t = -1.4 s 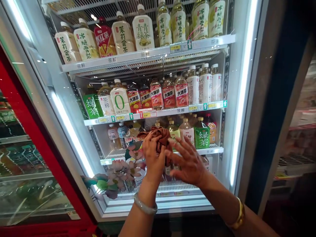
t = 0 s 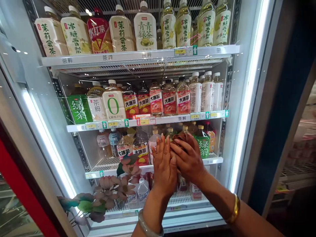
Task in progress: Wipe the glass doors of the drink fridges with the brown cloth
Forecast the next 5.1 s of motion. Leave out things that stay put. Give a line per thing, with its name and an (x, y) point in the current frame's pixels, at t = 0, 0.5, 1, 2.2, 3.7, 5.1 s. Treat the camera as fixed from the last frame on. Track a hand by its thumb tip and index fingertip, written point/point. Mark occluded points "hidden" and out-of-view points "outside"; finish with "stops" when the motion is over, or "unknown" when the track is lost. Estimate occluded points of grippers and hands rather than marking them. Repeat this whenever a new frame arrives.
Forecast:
brown cloth: (185, 146) (189, 147) (196, 150) (191, 150) (215, 153) (214, 164)
left hand: (173, 157)/(169, 139) (179, 158)/(170, 139) (182, 160)/(171, 140) (176, 155)/(173, 139) (182, 157)/(179, 143) (190, 180)/(193, 166)
right hand: (174, 158)/(167, 153) (179, 156)/(176, 149) (187, 157)/(186, 150) (183, 157)/(181, 151) (205, 157)/(211, 146) (206, 171)/(206, 162)

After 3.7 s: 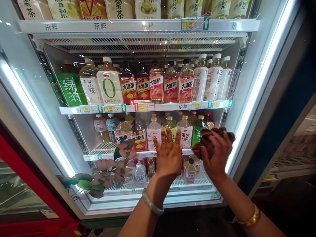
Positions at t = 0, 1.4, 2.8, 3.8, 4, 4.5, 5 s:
brown cloth: (211, 142) (209, 152) (184, 169) (171, 160) (160, 156) (141, 150) (118, 130)
left hand: (179, 145)/(177, 130) (184, 167)/(188, 153) (167, 167)/(167, 154) (151, 161)/(148, 147) (144, 158)/(139, 144) (126, 159)/(118, 143) (104, 139)/(89, 116)
right hand: (202, 145)/(209, 135) (200, 159)/(201, 150) (176, 176)/(174, 173) (164, 169)/(162, 166) (154, 164)/(148, 164) (136, 161)/(128, 159) (111, 139)/(103, 136)

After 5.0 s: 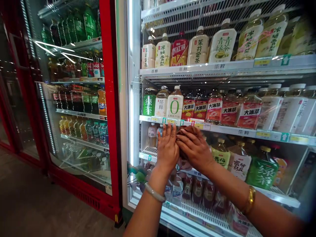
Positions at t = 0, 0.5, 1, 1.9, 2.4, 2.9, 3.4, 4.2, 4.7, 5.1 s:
brown cloth: (188, 140) (171, 125) (170, 123) (204, 134) (220, 142) (236, 148) (241, 155) (242, 141) (250, 144) (242, 141)
left hand: (172, 143)/(174, 125) (157, 135)/(155, 118) (162, 136)/(158, 119) (187, 144)/(188, 124) (195, 148)/(198, 128) (204, 152)/(209, 132) (209, 155)/(214, 135) (210, 154)/(213, 134) (215, 152)/(213, 135) (214, 151)/(213, 135)
right hand: (181, 145)/(176, 141) (165, 131)/(161, 127) (164, 127)/(161, 123) (197, 139)/(193, 134) (211, 146)/(209, 140) (227, 151)/(226, 145) (230, 158)/(230, 152) (232, 148)/(232, 140) (240, 147)/(241, 140) (232, 147)/(233, 139)

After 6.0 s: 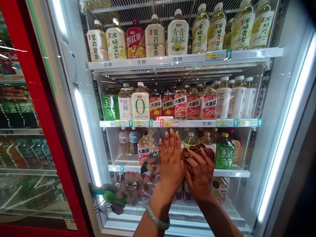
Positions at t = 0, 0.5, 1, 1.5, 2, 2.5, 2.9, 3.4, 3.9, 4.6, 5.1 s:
brown cloth: (197, 159) (182, 161) (179, 160) (180, 157) (178, 158) (179, 161) (199, 154) (204, 154) (206, 156) (204, 154) (204, 154)
left hand: (179, 151)/(178, 135) (162, 157)/(160, 143) (162, 156)/(162, 143) (164, 158)/(162, 143) (164, 161)/(162, 147) (164, 162)/(162, 148) (164, 162)/(162, 147) (165, 162)/(162, 149) stops
right hand: (187, 165)/(187, 159) (173, 169)/(170, 163) (170, 169)/(168, 163) (172, 165)/(171, 160) (171, 168)/(169, 162) (170, 171)/(169, 166) (191, 161)/(192, 153) (199, 158)/(201, 144) (196, 158)/(196, 151) (199, 158)/(199, 147) (195, 159)/(196, 151)

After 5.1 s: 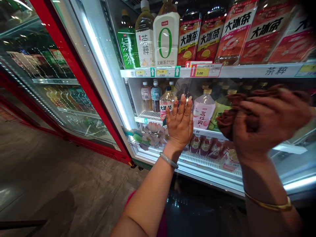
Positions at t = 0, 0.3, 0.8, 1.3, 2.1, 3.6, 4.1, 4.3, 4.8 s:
brown cloth: (254, 111) (224, 117) (240, 117) (291, 112) (281, 121) outside outside (301, 123) outside
left hand: (189, 117)/(189, 101) (191, 116)/(189, 99) (191, 116)/(188, 99) (210, 123)/(210, 105) (241, 129)/(248, 108) (241, 132)/(254, 110) stops
right hand: (232, 117)/(240, 105) (203, 128)/(208, 116) (225, 120)/(232, 110) (297, 113)/(305, 97) (255, 127)/(261, 119) (314, 125)/outside outside (271, 129)/(282, 116) (291, 128)/(314, 110)

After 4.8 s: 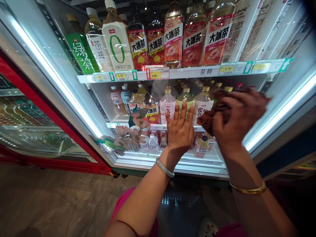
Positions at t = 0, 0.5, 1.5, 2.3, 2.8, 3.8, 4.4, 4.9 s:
brown cloth: (228, 109) (250, 105) (243, 107) (240, 83) (252, 71) (244, 83) (243, 93) (243, 70)
left hand: (190, 124)/(191, 106) (190, 125)/(192, 106) (242, 148)/(248, 104) (237, 98)/(248, 85) (251, 83)/(259, 75) (239, 98)/(250, 92) (245, 102)/(255, 93) (242, 83)/(256, 70)
right hand: (216, 115)/(223, 101) (238, 111)/(255, 93) (256, 109)/(244, 94) (250, 96)/(274, 71) (254, 95)/(284, 69) (255, 94)/(281, 71) (257, 94)/(281, 71) (258, 95)/(282, 71)

